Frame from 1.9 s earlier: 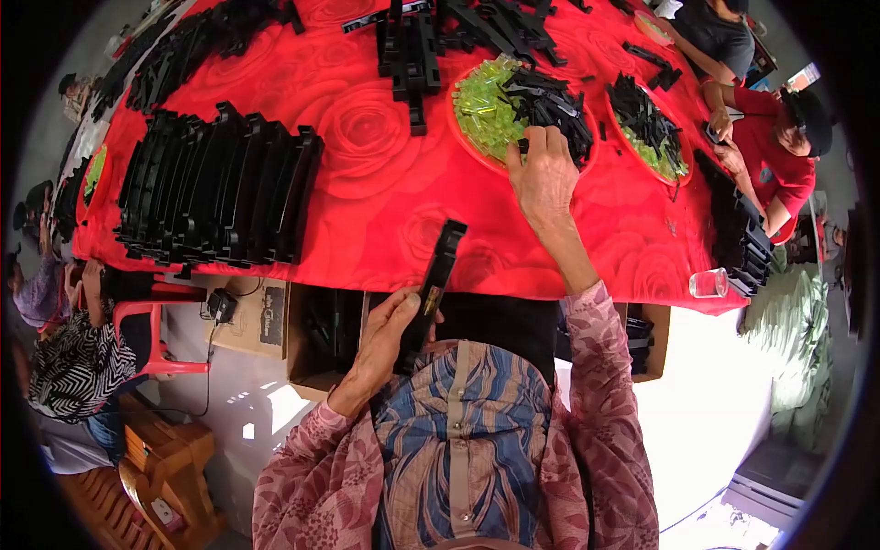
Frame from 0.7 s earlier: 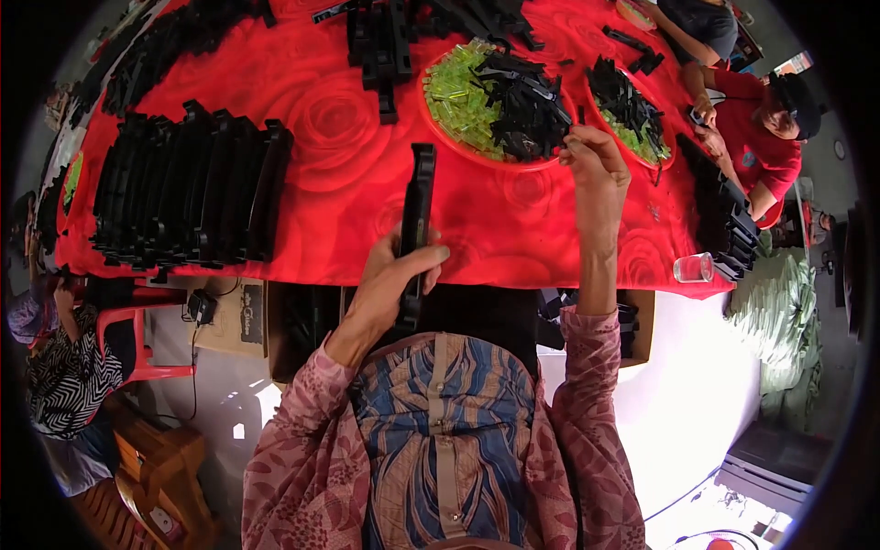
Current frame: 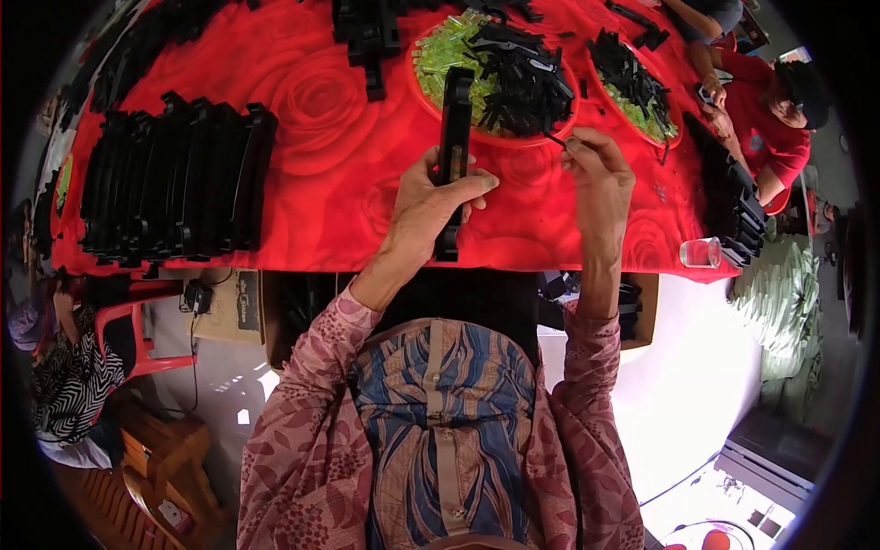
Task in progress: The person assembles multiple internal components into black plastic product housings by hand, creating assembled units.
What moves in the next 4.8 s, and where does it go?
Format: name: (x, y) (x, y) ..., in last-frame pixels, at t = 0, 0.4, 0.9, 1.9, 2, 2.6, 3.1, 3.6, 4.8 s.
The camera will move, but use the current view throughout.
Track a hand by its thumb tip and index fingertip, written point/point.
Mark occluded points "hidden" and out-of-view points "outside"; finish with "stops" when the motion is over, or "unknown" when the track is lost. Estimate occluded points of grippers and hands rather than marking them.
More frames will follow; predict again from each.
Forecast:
long black plastic housing: (452, 162) (440, 150) (422, 164) (424, 171) (421, 171) (423, 186) (414, 189) (452, 131) (450, 188)
small black plastic strip: (557, 140) (532, 187) (508, 216) (490, 207) (486, 205) (479, 217) (496, 225) (511, 234) (497, 192)
small black plastic strip: hidden (475, 150) (456, 166) (457, 172) (455, 173) (453, 184) (444, 184) (488, 143) hidden
left hand: (486, 178)/(471, 164) (473, 157)/(463, 148) (458, 170)/(443, 161) (471, 189)/(448, 170) (467, 188)/(443, 168) (455, 196)/(450, 187) (450, 192)/(443, 190) (494, 162)/(471, 141) (498, 223)/(473, 195)
right hand: (572, 149)/(571, 133) (555, 213)/(556, 192) (478, 253)/(502, 197) (496, 219)/(498, 212) (490, 218)/(495, 211) (494, 212)/(493, 216) (473, 221)/(480, 207) (505, 207)/(495, 216) (504, 206)/(494, 184)

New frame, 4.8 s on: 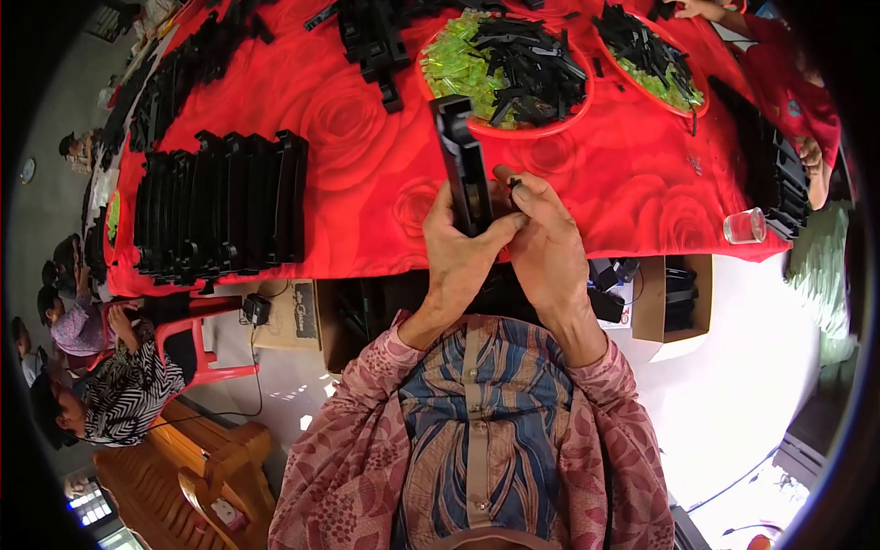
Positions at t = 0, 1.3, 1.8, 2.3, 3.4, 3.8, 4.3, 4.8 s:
long black plastic housing: (469, 186) (423, 214) (414, 225) (411, 231) (370, 228) stops
small black plastic strip: (514, 184) (516, 197) (561, 167) (554, 167) (424, 222) (442, 215) (436, 226) (438, 226)
small black plastic strip: hidden (476, 221) (456, 220) (453, 226) hidden hidden hidden hidden
left hand: (520, 215)/(493, 190) (466, 228)/(449, 198) (447, 232)/(439, 209) (441, 233)/(434, 210) (410, 240)/(386, 218) (408, 238)/(391, 208) (418, 238)/(391, 204) (415, 234)/(390, 212)
right hand: (523, 197)/(511, 176) (528, 195)/(515, 188) (565, 169)/(562, 164) (555, 172)/(555, 162) (443, 222)/(437, 216) (464, 222)/(454, 205) (465, 215)/(449, 212) (470, 221)/(467, 209)

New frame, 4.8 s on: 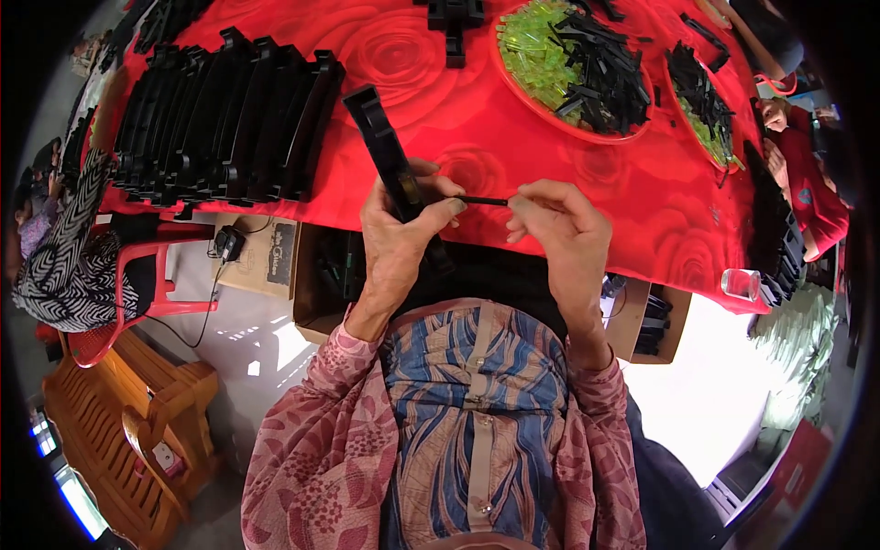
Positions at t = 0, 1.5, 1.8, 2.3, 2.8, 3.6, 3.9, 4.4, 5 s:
long black plastic housing: (400, 184) (487, 272) (484, 281) (485, 277) (498, 269) (494, 265) stops
small black plastic strip: (485, 201) (503, 267) (500, 270) (502, 269) (498, 275) stops
left hand: (456, 202)/(433, 170) (469, 268)/(488, 259) (467, 290)/(486, 273) (458, 302)/(479, 263) (467, 296)/(487, 268) (470, 288)/(485, 269) (471, 283)/(485, 264) (473, 285)/(489, 262) (476, 278)/(488, 257)
right hand: (524, 205)/(521, 191) (519, 263)/(522, 260) (519, 262)/(523, 258) (525, 254)/(531, 250) (519, 267)/(526, 266) (515, 259)/(525, 259) stops

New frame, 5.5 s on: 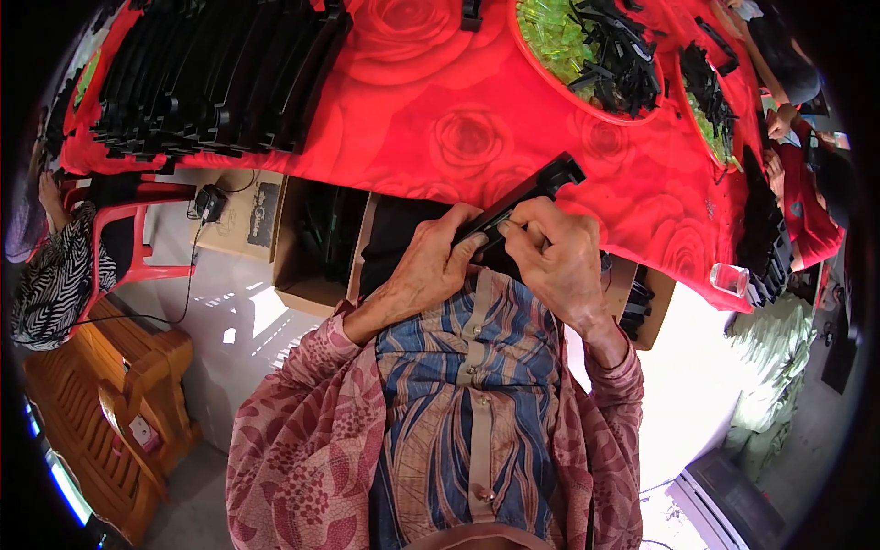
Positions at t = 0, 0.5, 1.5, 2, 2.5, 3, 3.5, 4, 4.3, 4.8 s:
small black plastic strip: (492, 236) (489, 226) (503, 224) (508, 235) (500, 240) (495, 243) (489, 247) (501, 249) (499, 253) (505, 245)
left hand: (480, 234)/(480, 221) (480, 227)/(478, 220) (489, 226)/(485, 224) (480, 236)/(480, 230) (480, 238)/(473, 237) (480, 239)/(477, 243) (484, 244)/(479, 245) (472, 245)/(467, 240) (479, 250)/(471, 245) (481, 245)/(473, 236)
right hand: (511, 226)/(522, 228) (505, 216)/(516, 219) (519, 219)/(530, 223) (551, 220)/(560, 185) (527, 233)/(542, 212) (528, 255)/(518, 230) (519, 254)/(511, 229) (542, 236)/(542, 205) (531, 248)/(526, 218) (534, 238)/(526, 216)

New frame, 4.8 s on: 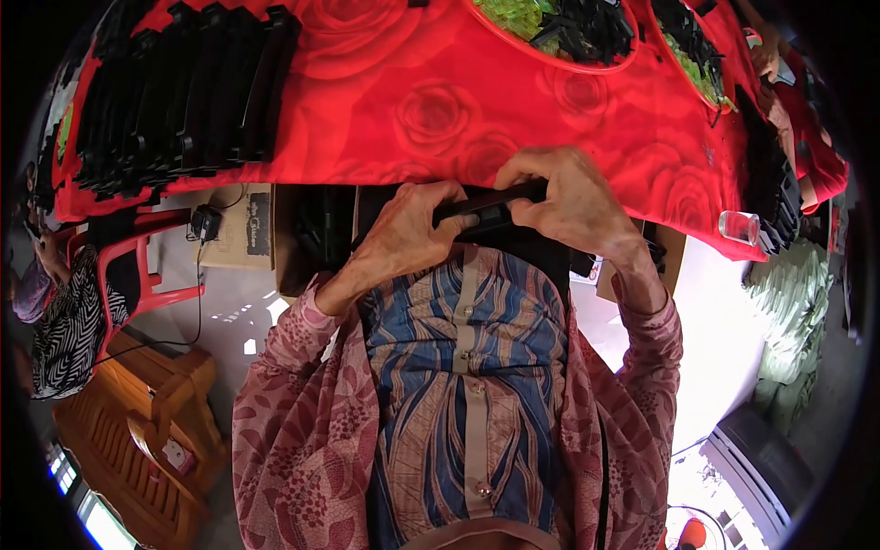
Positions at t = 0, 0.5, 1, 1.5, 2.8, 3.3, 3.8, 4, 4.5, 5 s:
long black plastic housing: (476, 208) (473, 207) (465, 208) (467, 214) (487, 168) (487, 166) (469, 159) (461, 153) (453, 119) (469, 130)
left hand: (466, 223)/(458, 214) (465, 219)/(456, 218) (460, 219)/(451, 218) (459, 223)/(459, 224) (482, 186)/(480, 183) (478, 192)/(486, 179) (450, 162)/(476, 158) (440, 160)/(469, 153) (439, 130)/(454, 123) (448, 134)/(470, 131)
right hand: (519, 207)/(508, 186) (515, 208)/(512, 184) (505, 210)/(498, 192) (499, 207)/(493, 193) (477, 238)/(484, 181) (486, 214)/(489, 179) (493, 202)/(497, 172) (497, 196)/(500, 168) (500, 181)/(505, 141) (478, 168)/(480, 148)

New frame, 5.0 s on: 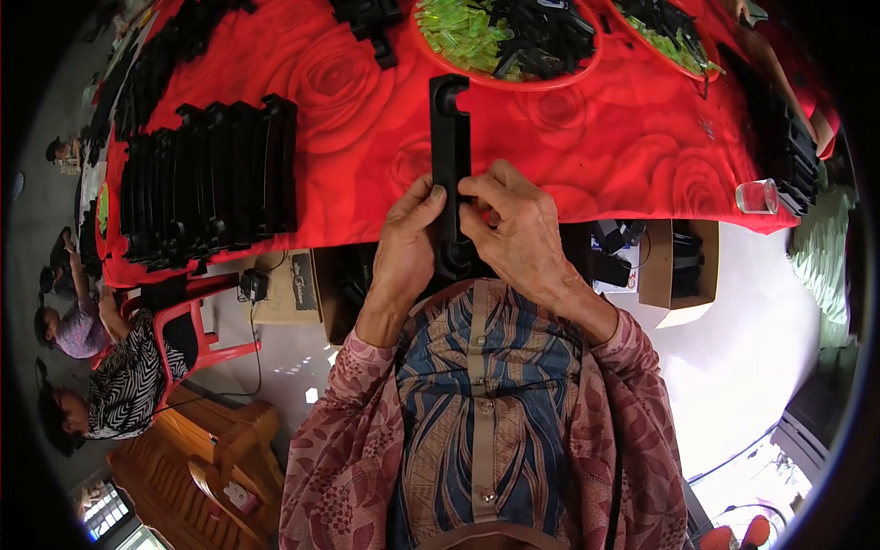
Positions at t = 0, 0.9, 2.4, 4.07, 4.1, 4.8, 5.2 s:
long black plastic housing: (452, 176) (460, 195) (475, 225) (474, 229) (474, 229) (474, 218) (473, 212)
small black plastic strip: hidden (474, 201) (472, 234) (478, 232) stops
left hand: (434, 185)/(455, 176) (432, 194)/(462, 184) (452, 217)/(474, 216) (455, 217)/(478, 217) (455, 217)/(478, 217) (475, 238)/(480, 220) (465, 233)/(465, 209)
right hand: (469, 209)/(465, 190) (498, 185)/(497, 187) (494, 214)/(502, 214) stops

